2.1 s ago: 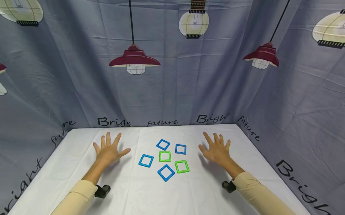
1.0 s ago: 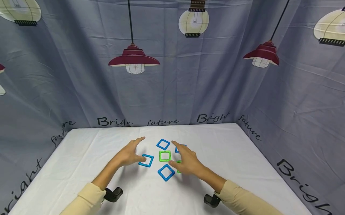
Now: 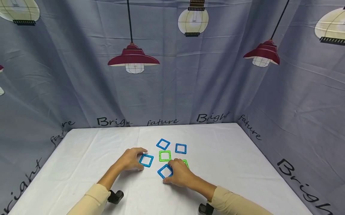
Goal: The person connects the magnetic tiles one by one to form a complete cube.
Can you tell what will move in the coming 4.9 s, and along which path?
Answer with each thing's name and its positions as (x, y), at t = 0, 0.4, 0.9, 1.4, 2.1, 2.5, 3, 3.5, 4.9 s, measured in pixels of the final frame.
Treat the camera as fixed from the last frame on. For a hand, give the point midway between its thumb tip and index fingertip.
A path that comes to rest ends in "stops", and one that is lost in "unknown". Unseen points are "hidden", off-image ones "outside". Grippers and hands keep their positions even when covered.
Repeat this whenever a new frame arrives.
blue square magnetic tile: (146, 160) (146, 162) (146, 166) (146, 166) (150, 165) stops
blue square magnetic tile: (165, 172) (163, 172) (159, 169) stops
left hand: (150, 160) (149, 164) (148, 168) (149, 168) (153, 162) (155, 162) stops
right hand: (169, 174) (168, 173) (165, 170) (164, 170) (164, 170) (164, 170) (164, 170) (171, 151) (167, 156)

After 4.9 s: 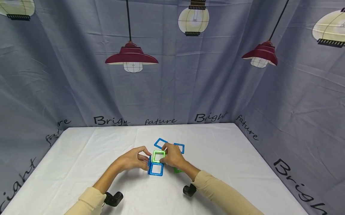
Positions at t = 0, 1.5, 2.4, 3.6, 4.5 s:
green square magnetic tile: (178, 168) (178, 168) (178, 168) (172, 170) (170, 170)
right hand: (165, 156) (167, 156) (183, 160) (178, 173) (176, 172)

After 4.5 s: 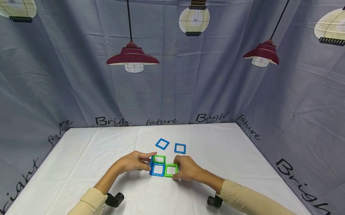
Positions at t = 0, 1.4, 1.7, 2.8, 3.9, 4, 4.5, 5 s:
blue square magnetic tile: (151, 165) (152, 166) (152, 166) (156, 167) (159, 167) stops
green square magnetic tile: (159, 159) (159, 160) (159, 160) (153, 158) stops
green square magnetic tile: (171, 170) (166, 166) (166, 166) (161, 156) (158, 154) stops
right hand: (177, 172) (168, 165) (168, 165) (169, 155) (167, 151) (167, 151) (166, 151) (173, 147)

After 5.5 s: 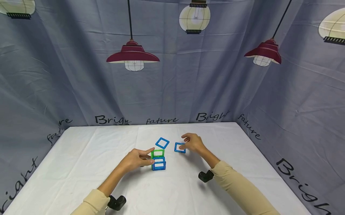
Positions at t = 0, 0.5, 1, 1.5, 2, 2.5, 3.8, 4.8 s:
blue square magnetic tile: (180, 148) (180, 147) (176, 154) (172, 162) (171, 163) (170, 161) (165, 160) (165, 160)
right hand: (185, 142) (186, 148) (182, 155) (177, 163) (176, 163) (177, 161) (170, 158) (169, 157)

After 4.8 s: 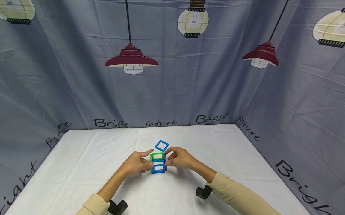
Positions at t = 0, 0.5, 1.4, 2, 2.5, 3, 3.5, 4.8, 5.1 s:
right hand: (169, 160) (170, 160) (170, 160) (170, 159) (176, 145) (172, 142) (168, 146) (174, 145) (170, 150)

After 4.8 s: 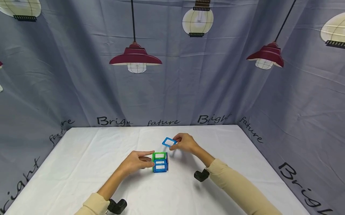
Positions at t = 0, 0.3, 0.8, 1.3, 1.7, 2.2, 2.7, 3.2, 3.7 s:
blue square magnetic tile: (169, 142) (165, 147) (161, 155) stops
right hand: (176, 145) (172, 150) (167, 157) (166, 159) (166, 159) (168, 158) stops

